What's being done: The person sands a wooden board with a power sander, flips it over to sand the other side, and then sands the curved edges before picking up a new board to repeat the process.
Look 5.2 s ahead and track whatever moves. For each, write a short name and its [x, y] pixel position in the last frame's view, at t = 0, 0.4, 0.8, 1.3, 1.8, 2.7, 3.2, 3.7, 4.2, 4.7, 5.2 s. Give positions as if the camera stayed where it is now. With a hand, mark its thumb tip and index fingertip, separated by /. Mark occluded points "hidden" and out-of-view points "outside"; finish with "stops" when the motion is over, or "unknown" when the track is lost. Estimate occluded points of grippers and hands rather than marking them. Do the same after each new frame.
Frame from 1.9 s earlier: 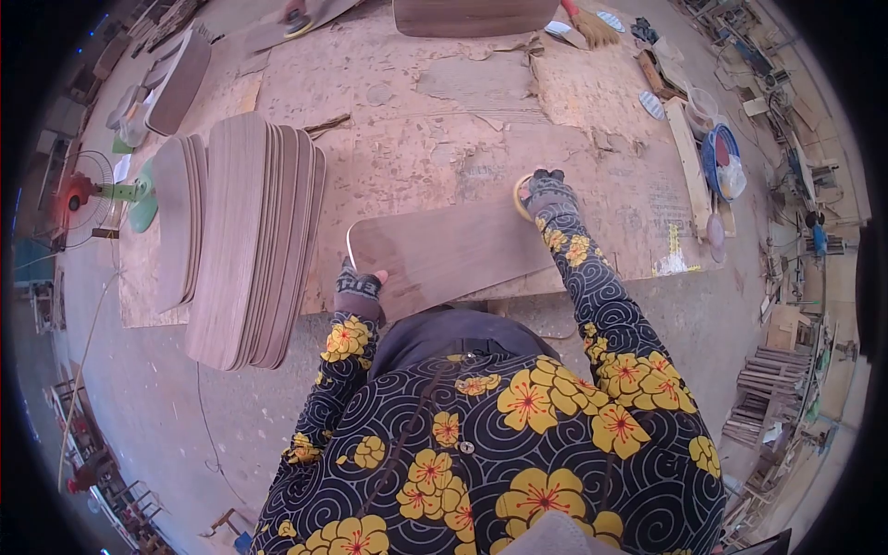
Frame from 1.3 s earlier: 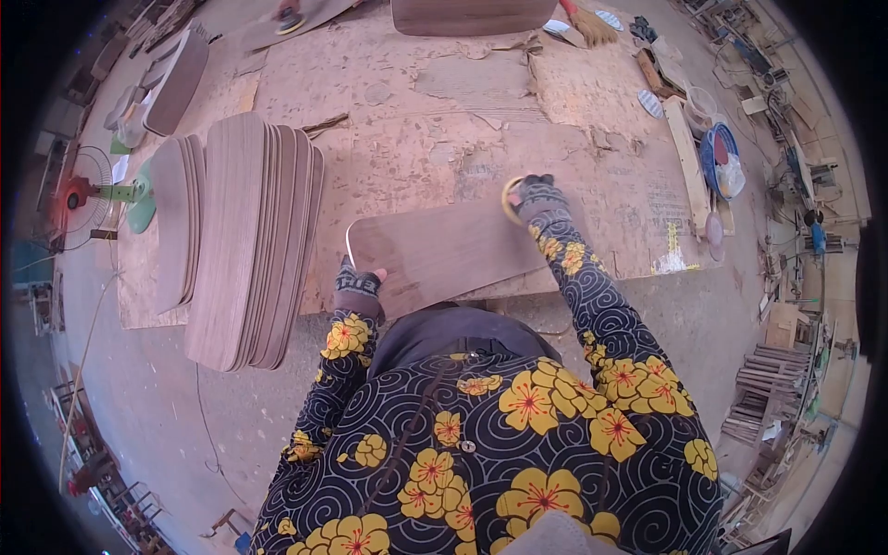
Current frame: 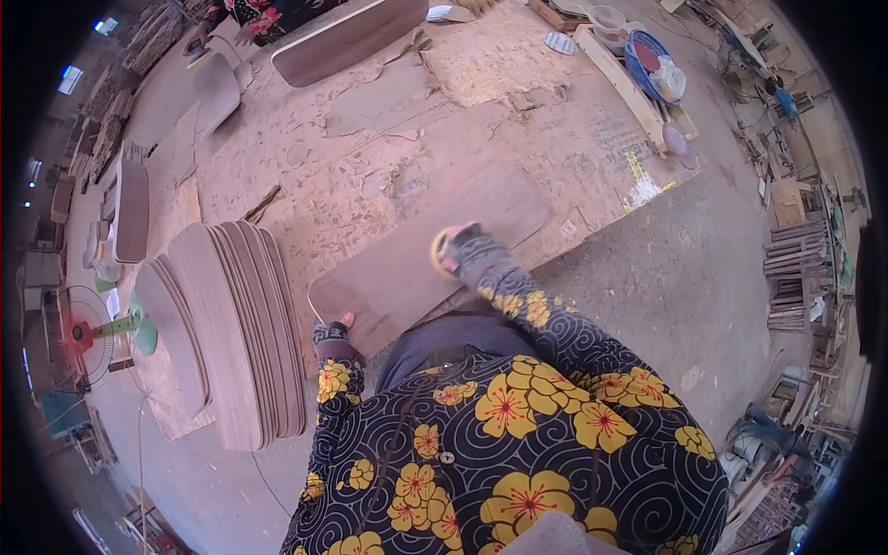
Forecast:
long rounded wooden board: [423, 258] [426, 257] [428, 251] [420, 259] [426, 256] [425, 248] [426, 245] [433, 242] [432, 257] [429, 257] [436, 247]
power sander with yellow pad: [452, 251] [504, 224] [519, 188] [500, 171] [373, 259] [460, 236] [437, 264] [527, 196] [380, 235] [482, 166] [556, 186]
left hand: [350, 312]/[331, 305] [350, 312]/[331, 301] [348, 310]/[329, 301] [354, 312]/[337, 305] [355, 312]/[338, 304] [342, 277]/[336, 278] [346, 272]/[340, 274] [350, 268]/[347, 276] [349, 280]/[337, 265] [350, 308]/[336, 291] [343, 300]/[330, 286]
right hand: [452, 255]/[457, 239] [498, 226]/[508, 201] [512, 192]/[520, 175] [485, 172]/[497, 157] [373, 257]/[374, 239] [459, 241]/[462, 214] [439, 270]/[441, 241] [512, 205]/[525, 183] [383, 249]/[382, 203] [471, 161]/[475, 143] [557, 187]/[558, 176]

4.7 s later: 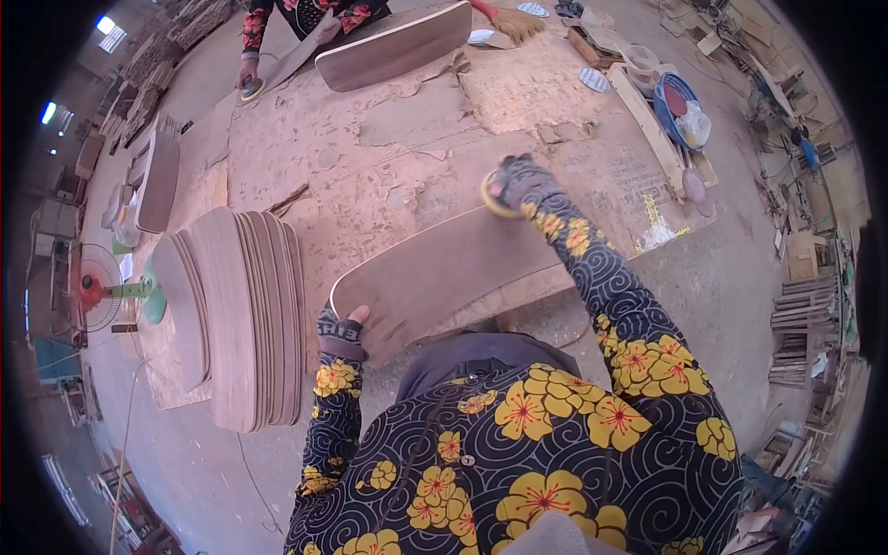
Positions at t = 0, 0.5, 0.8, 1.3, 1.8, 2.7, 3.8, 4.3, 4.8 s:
long rounded wooden board: [447, 271] [455, 262] [454, 260] [496, 203] [496, 205] [457, 283] [470, 273] [474, 270] [474, 265]
power sander with yellow pad: [506, 191] [574, 219] [596, 282] [611, 261] [584, 275] [361, 273] [445, 232] [499, 254] [552, 232]
left hand: [366, 307]/[354, 290] [359, 300]/[348, 285] [360, 295]/[346, 287] [477, 326]/[472, 322] [415, 240]/[398, 241] [409, 319]/[396, 303] [409, 320]/[392, 305] [403, 312]/[386, 303] [396, 299]/[373, 290]
right hand: [497, 186]/[503, 169] [575, 220]/[577, 210] [597, 277]/[608, 264] [610, 266]/[636, 246] [584, 281]/[607, 253] [360, 278]/[350, 243] [442, 226]/[446, 208] [496, 250]/[504, 235] [548, 236]/[555, 217]

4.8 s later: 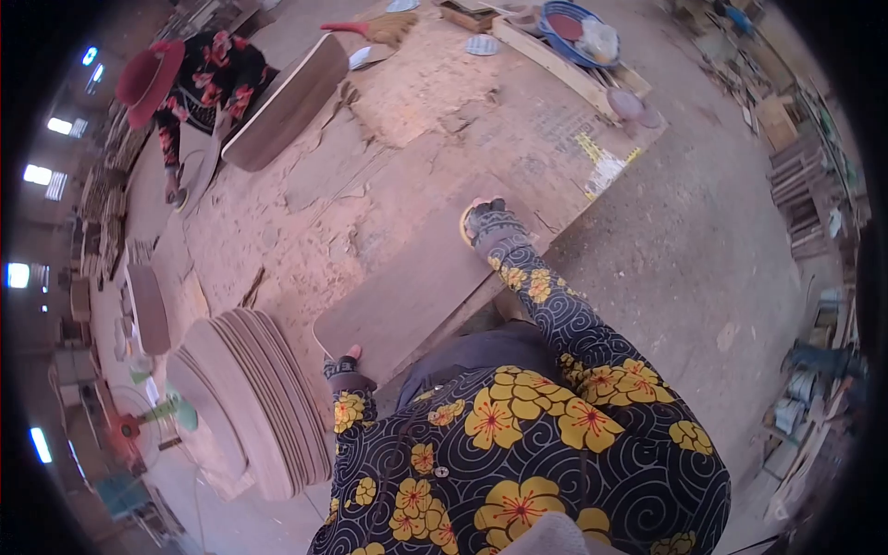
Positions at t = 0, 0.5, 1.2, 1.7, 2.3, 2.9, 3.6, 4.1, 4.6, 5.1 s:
power sander with yellow pad: [480, 223] [493, 218] [504, 215] [486, 232] [488, 206] [485, 202] [488, 203] [497, 200] [474, 223] [491, 195]
right hand: [477, 229]/[478, 207] [489, 214]/[490, 203] [494, 208]/[500, 198] [482, 232]/[482, 217] [481, 208]/[481, 187] [474, 183]/[486, 181] [480, 190]/[490, 185] [488, 199]/[489, 190] [471, 219]/[471, 211] [489, 203]/[488, 177]

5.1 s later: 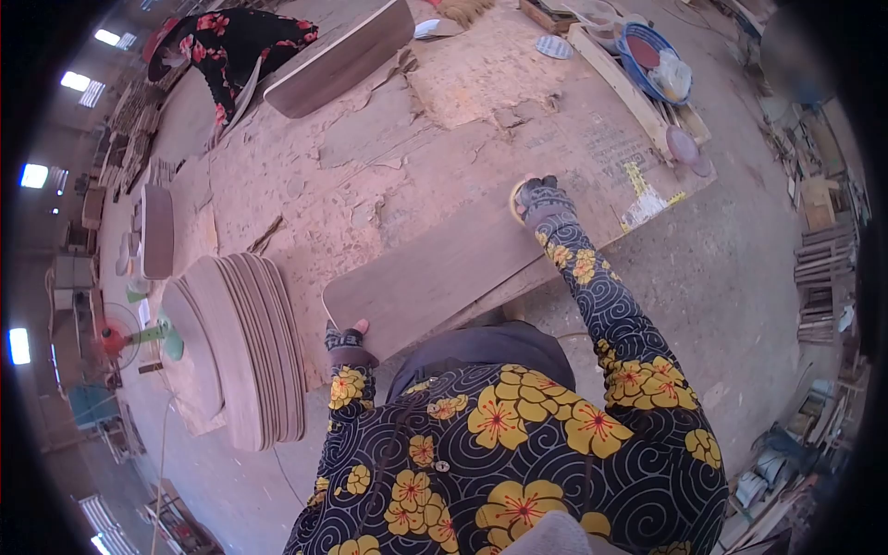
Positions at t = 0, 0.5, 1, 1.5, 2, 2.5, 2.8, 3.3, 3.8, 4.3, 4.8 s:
long rounded wooden board: [437, 272] [436, 272] [438, 271] [446, 269] [443, 268] [443, 271] [422, 285] [424, 289] [418, 291] stops
power sander with yellow pad: [530, 201] [508, 189] [512, 189] [475, 224] [536, 174] [499, 246] [534, 201] [511, 199] [496, 216] [499, 212] [502, 209]
left hand: [368, 319]/[342, 314] [367, 321]/[343, 313] [368, 321]/[343, 309] [371, 320]/[354, 321] [371, 318]/[354, 319] [372, 320]/[356, 321] [347, 339]/[336, 336] [349, 339]/[334, 329] [349, 338]/[332, 326] stops
right hand: [527, 209]/[532, 182] [501, 194]/[505, 167] [506, 191]/[513, 170] [473, 232]/[475, 206] [531, 173]/[539, 156] [501, 253]/[504, 226] [524, 209]/[525, 182] [504, 208]/[506, 181] [492, 220]/[492, 193] stops

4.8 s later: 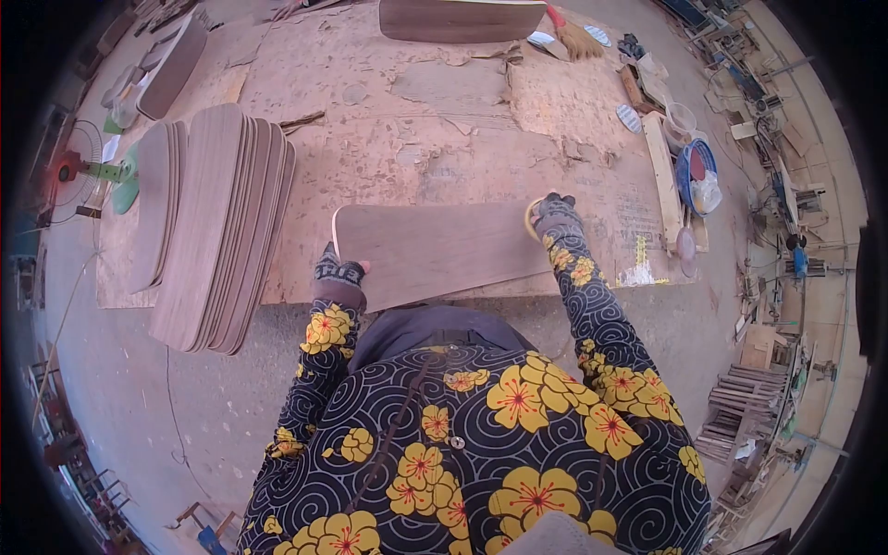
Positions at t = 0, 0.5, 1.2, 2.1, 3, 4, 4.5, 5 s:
power sander with yellow pad: [545, 219] [530, 220] [556, 217] [567, 227] [570, 258] [507, 248] [555, 224] [509, 226]
left hand: [364, 262]/[349, 243] [369, 265]/[351, 241] [369, 269]/[355, 247] [370, 251]/[356, 233] [372, 250]/[350, 229] [370, 247]/[347, 232] [373, 246]/[348, 238] [357, 255]/[337, 257]
right hand: [535, 219]/[549, 200] [528, 217]/[542, 200] [543, 213]/[550, 204] [561, 230]/[572, 210] [568, 253]/[578, 242] [506, 252]/[511, 239] [549, 224]/[559, 213] [506, 230]/[514, 212]

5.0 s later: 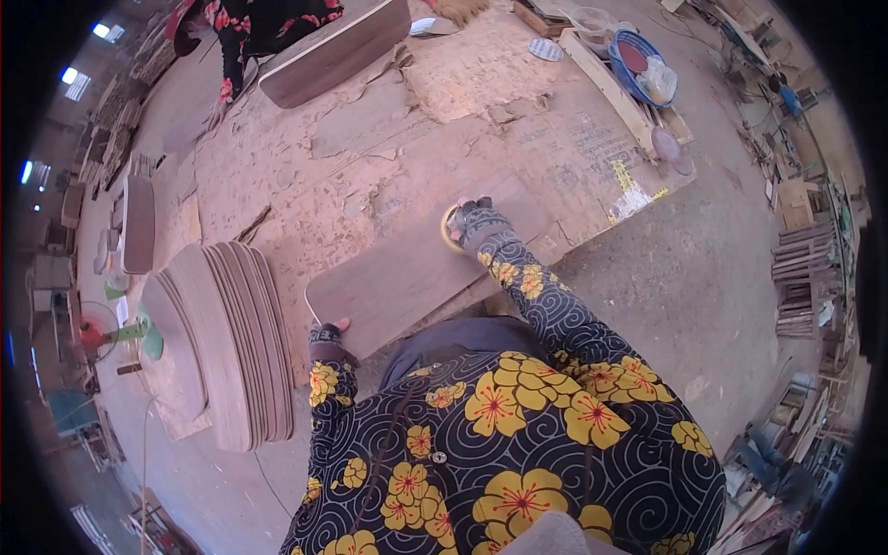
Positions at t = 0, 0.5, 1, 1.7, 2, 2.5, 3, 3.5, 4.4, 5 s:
power sander with yellow pad: [462, 226] [486, 203] [488, 199] [501, 186] [467, 210] [431, 239] [432, 241] [409, 265] [542, 160] [508, 186]
left hand: [347, 315]/[335, 323] [344, 313]/[329, 319] [347, 309]/[335, 316] [351, 314]/[335, 304] [353, 309]/[336, 299] [349, 290]/[342, 285] unknown
right hand: [460, 232]/[462, 210] [480, 211]/[484, 186] [482, 185]/[494, 177] [494, 184]/[502, 167] [464, 210]/[470, 185] [430, 242]/[439, 208] [429, 248]/[437, 217] [407, 278]/[410, 267] [534, 154]/[535, 148] [502, 193]/[505, 163]

